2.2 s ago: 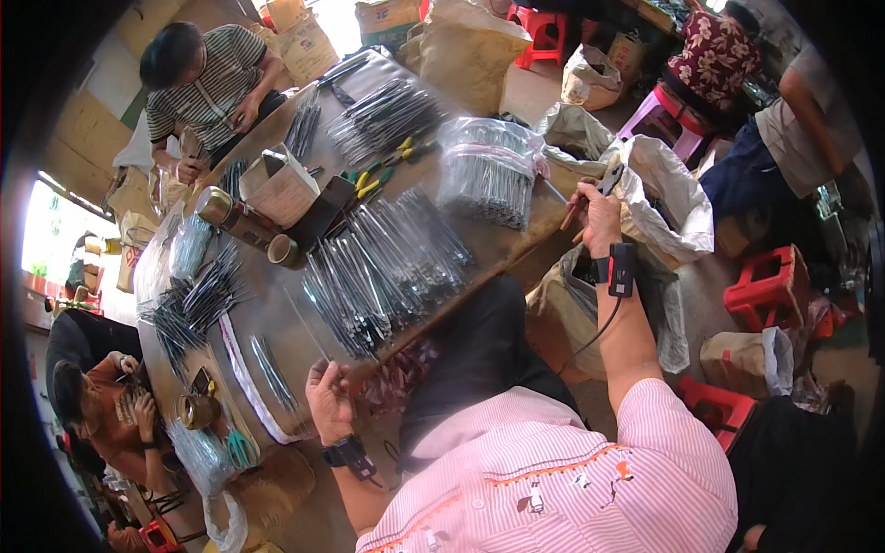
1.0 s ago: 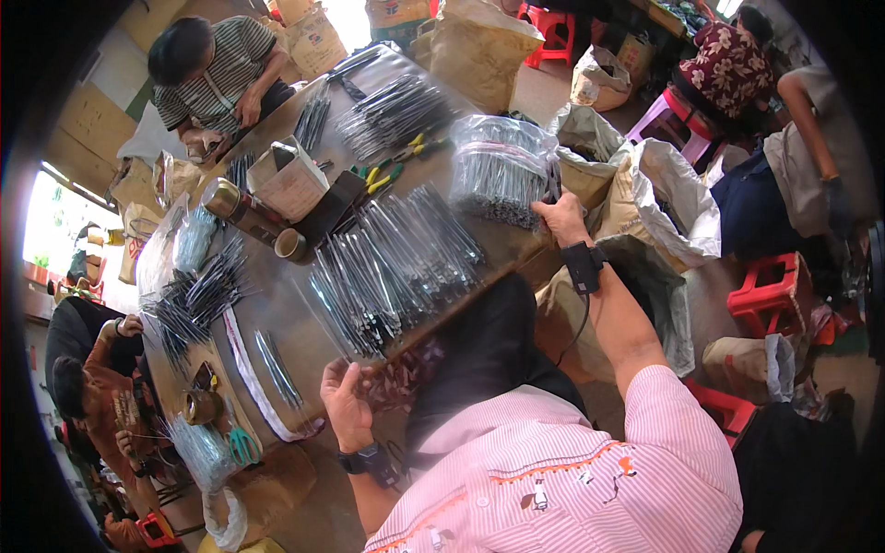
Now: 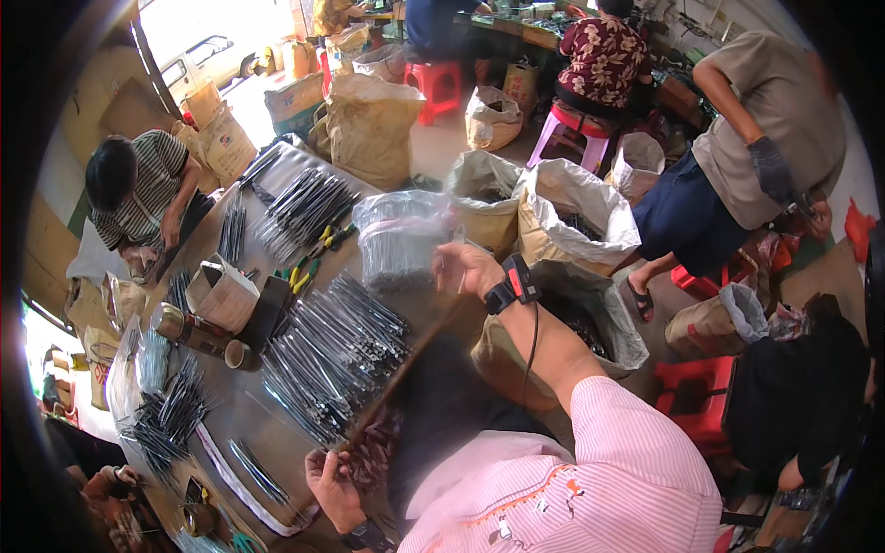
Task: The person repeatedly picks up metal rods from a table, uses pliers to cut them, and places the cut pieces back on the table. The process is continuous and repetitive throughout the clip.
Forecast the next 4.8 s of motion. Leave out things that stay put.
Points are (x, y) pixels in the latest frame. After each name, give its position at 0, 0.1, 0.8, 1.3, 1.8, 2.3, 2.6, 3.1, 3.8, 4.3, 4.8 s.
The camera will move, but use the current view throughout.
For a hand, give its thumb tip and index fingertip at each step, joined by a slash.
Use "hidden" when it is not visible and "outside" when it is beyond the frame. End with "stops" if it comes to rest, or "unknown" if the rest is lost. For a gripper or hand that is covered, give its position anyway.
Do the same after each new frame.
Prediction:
brown-handled pliers: (449, 263) (444, 268) (417, 345) (410, 367) (398, 380) (421, 370) (421, 373) (433, 375) (457, 370) (434, 384) (427, 389)
flat metal rod: (288, 422) (291, 426) (323, 412) (341, 404) (346, 406) (373, 397) (379, 389) (387, 389) (448, 417) (452, 416) (447, 406)
thin metal rod: (445, 256) (441, 257) (403, 349) (399, 364) (390, 375) (407, 397) (407, 402) (416, 382) (401, 372) (407, 371) (400, 366)
left hand: (330, 453)/(321, 452) (331, 455)/(322, 453) (383, 434)/(375, 428) (388, 424)/(378, 420) (385, 427)/(379, 421) (415, 441)/(408, 424) (419, 441)/(417, 424) (414, 425)/(412, 417) (392, 412)/(384, 402) stops
right hand: (436, 248)/(436, 253) (435, 250)/(435, 254) (398, 354)/(401, 349) (392, 387)/(393, 380) (384, 407)/(381, 387) (407, 385)/(397, 373) (410, 390)/(400, 380) (416, 392)/(413, 385) (460, 354)/(445, 361) (458, 406)/(417, 375) (457, 401)/(409, 368)

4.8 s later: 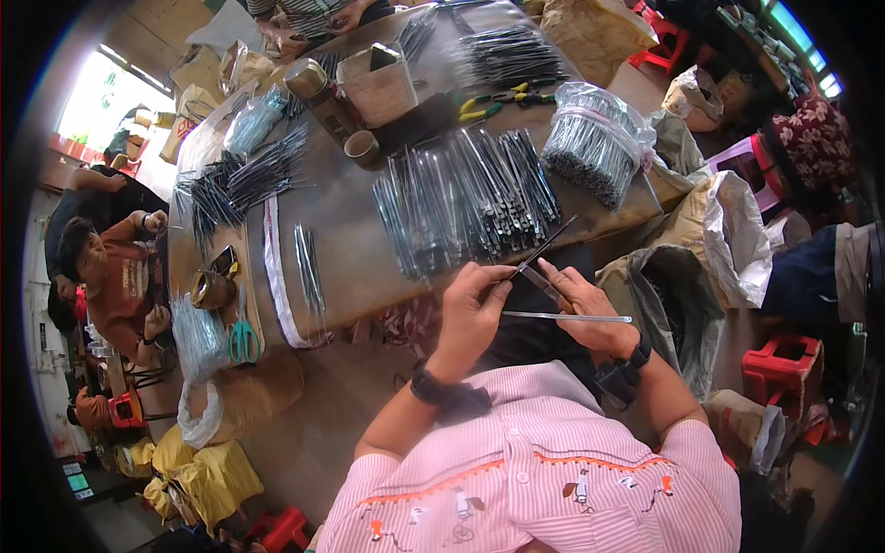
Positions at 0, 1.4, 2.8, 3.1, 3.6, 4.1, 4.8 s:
brown-handled pliers: (546, 288) (541, 286) (549, 282) (545, 272) (551, 271) (536, 276) (507, 273)
flat metal rod: (567, 317) (551, 301) (519, 266) (395, 254) (303, 269) hidden hidden
thin metal rod: (542, 249) (525, 255) (544, 249) (397, 251) (304, 268) hidden hidden
left hand: (506, 286)/(514, 269) (502, 290)/(507, 276) (489, 300)/(485, 282) (397, 285)/(391, 275) (310, 301)/(307, 303) (393, 245)/(380, 243) (390, 244)/(385, 235)
right hand: (563, 318)/(545, 256) (558, 318)/(545, 272) (557, 308)/(548, 270) (553, 305)/(541, 262) (555, 305)/(548, 300) (542, 310)/(532, 299) (524, 311)/(512, 277)

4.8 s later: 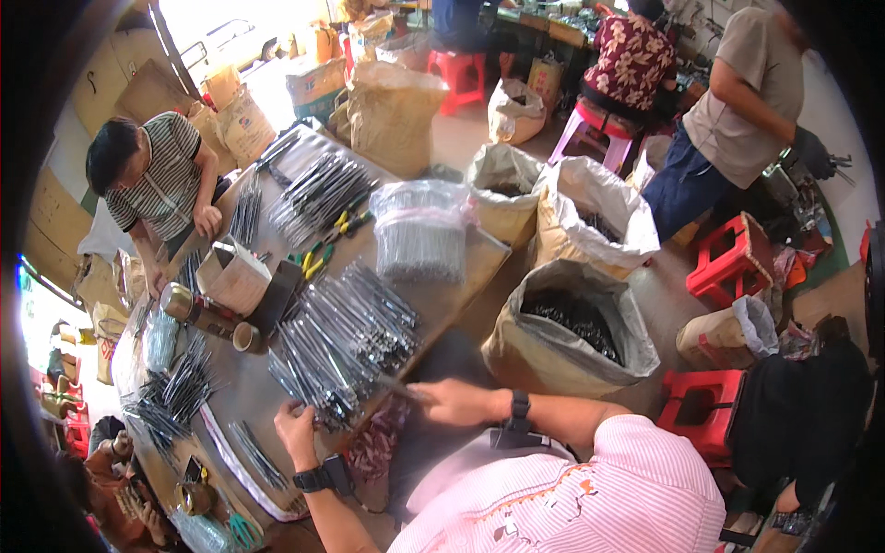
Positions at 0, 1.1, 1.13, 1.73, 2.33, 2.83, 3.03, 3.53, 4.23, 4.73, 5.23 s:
brown-handled pliers: (401, 388) (496, 238) (496, 239) (484, 258) (486, 270) (475, 279) (469, 258) (443, 345) (437, 358) (444, 345) (444, 354)
flat metal rod: (283, 380) (308, 411) (309, 412) (314, 418) (319, 403) (320, 409) (323, 402) (347, 393) (347, 405) (365, 399) (382, 372)
thin metal rod: hidden hidden hidden hidden hidden (457, 263) (459, 251) (428, 355) (425, 369) (426, 365) (428, 374)
left hand: (308, 407)/(301, 401) (325, 445)/(323, 438) (327, 444)/(324, 438) (335, 450)/(331, 442) (346, 445)/(343, 437) (348, 451)/(346, 445) (350, 447)/(348, 440) (393, 424)/(388, 410) (394, 420)/(385, 415) (412, 423)/(404, 404) (417, 412)/(423, 405)
right hand: (431, 410)/(407, 388) (471, 252)/(479, 246) (473, 253)/(480, 248) (475, 243)/(467, 247) (467, 265)/(468, 271) (467, 254)/(462, 259) (465, 235)/(460, 238) (423, 349)/(426, 344) (412, 377)/(415, 373) (421, 360)/(416, 350) (425, 374)/(422, 368)

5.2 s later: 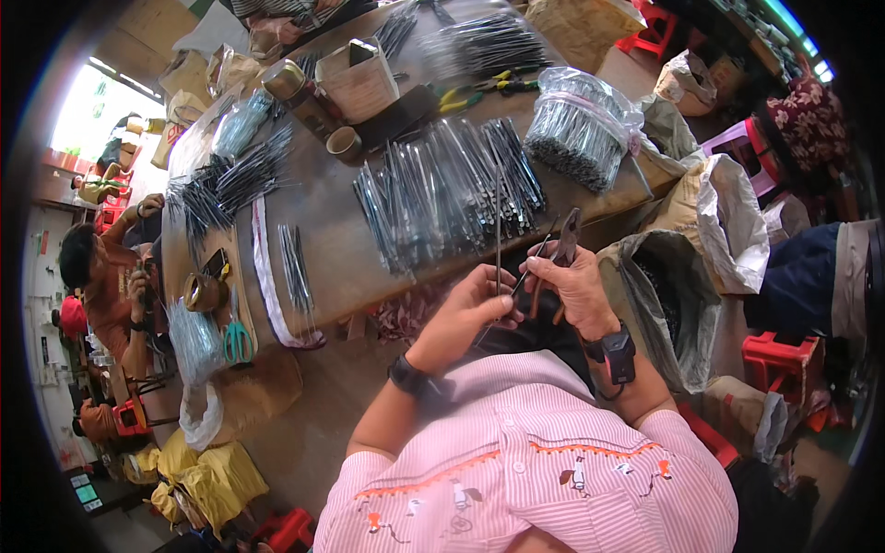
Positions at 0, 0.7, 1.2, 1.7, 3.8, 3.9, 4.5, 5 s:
brown-handled pliers: (561, 252) (572, 285) (551, 277) (539, 285) (530, 260) (531, 261) (618, 225) (637, 193)
flat metal rod: (498, 235) (555, 311) (570, 326) (567, 310) (300, 261) (300, 261) hidden hidden
thin metal rod: (532, 263) (528, 265) (550, 251) (544, 243) (300, 264) (300, 264) hidden hidden
flat metal rod: hidden hidden hidden hidden hidden hidden (348, 239) (370, 233)
left hand: (508, 296)/(515, 291) (512, 290)/(515, 278) (510, 287)/(517, 271) (509, 284)/(513, 270) (357, 262)/(347, 258) (366, 258)/(356, 254) (357, 281)/(354, 276) (383, 283)/(381, 276)
right hand: (533, 262)/(530, 253) (582, 276)/(564, 273) (567, 313)/(545, 263) (557, 322)/(535, 294) (538, 294)/(521, 278) (537, 295)/(520, 279) (625, 223)/(617, 213) (614, 194)/(617, 193)

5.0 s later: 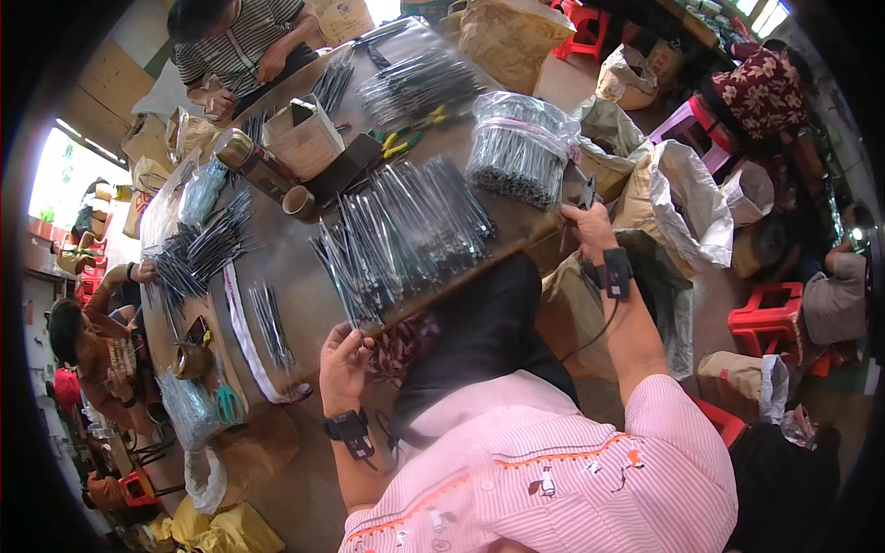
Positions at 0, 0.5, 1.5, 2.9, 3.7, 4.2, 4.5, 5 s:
brown-handled pliers: (585, 200) (572, 198) (500, 286) (517, 299) (505, 307) (496, 305) (488, 304) (459, 296)
flat metal rod: (333, 286) (350, 286) (423, 284) (498, 319) (527, 332) (513, 321) (469, 300) (271, 317)
thin metal rod: hidden (565, 173) (494, 281) (478, 281) (497, 269) (490, 268) (459, 290) (272, 316)
left hand: (353, 332)/(350, 326) (369, 335)/(364, 326) (461, 324)/(454, 314) (462, 319)/(459, 309) (466, 315)/(469, 301) (462, 316)/(467, 303) (448, 326)/(438, 305) (296, 340)/(292, 337)
right hand: (562, 206)/(566, 205) (573, 175)/(571, 178) (474, 302)/(477, 288) (516, 276)/(497, 289) (525, 325)/(502, 294) (520, 327)/(505, 310) (508, 323)/(494, 309) (479, 324)/(459, 306)

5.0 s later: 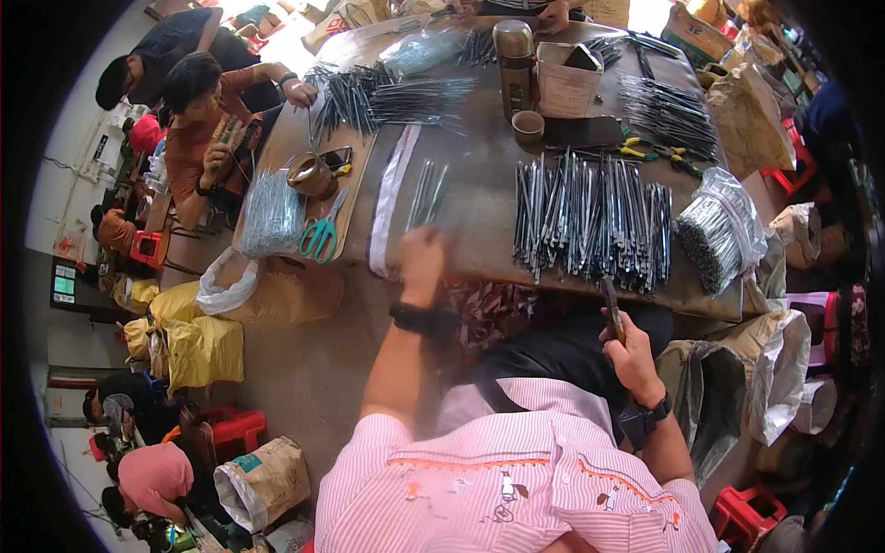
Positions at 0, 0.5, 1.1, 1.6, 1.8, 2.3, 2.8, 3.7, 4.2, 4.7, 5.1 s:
brown-handled pliers: (613, 307) (621, 311) (696, 322) (727, 310) (728, 309) (726, 312) (689, 314) (663, 318) (656, 319) (658, 310) (650, 330)
flat metal rod: hidden hidden (504, 222) (528, 214) (537, 212) (527, 217) (563, 246) (586, 280) (610, 289) (607, 325) (621, 322)
thin metal rod: hidden hidden hidden hidden hidden (732, 305) (681, 303) (648, 307) (630, 317) (631, 311) (626, 303)
left hand: (444, 234)/(439, 228) (507, 237)/(496, 228) (496, 240)/(499, 235) (517, 250)/(522, 242) (527, 258)/(531, 245) (516, 270)/(522, 254) (571, 303)/(574, 288) (593, 327)/(594, 314) (600, 351)/(610, 333) (608, 316)/(605, 321) (602, 317)/(601, 309)
right hand: (612, 340)/(605, 314) (617, 345)/(609, 315) (684, 344)/(682, 331) (710, 301)/(712, 303) (709, 297)/(713, 299) (734, 298)/(731, 294) (684, 301)/(685, 297) (645, 307)/(651, 296) (643, 307)/(641, 297) (633, 309)/(633, 299) (664, 314)/(645, 310)

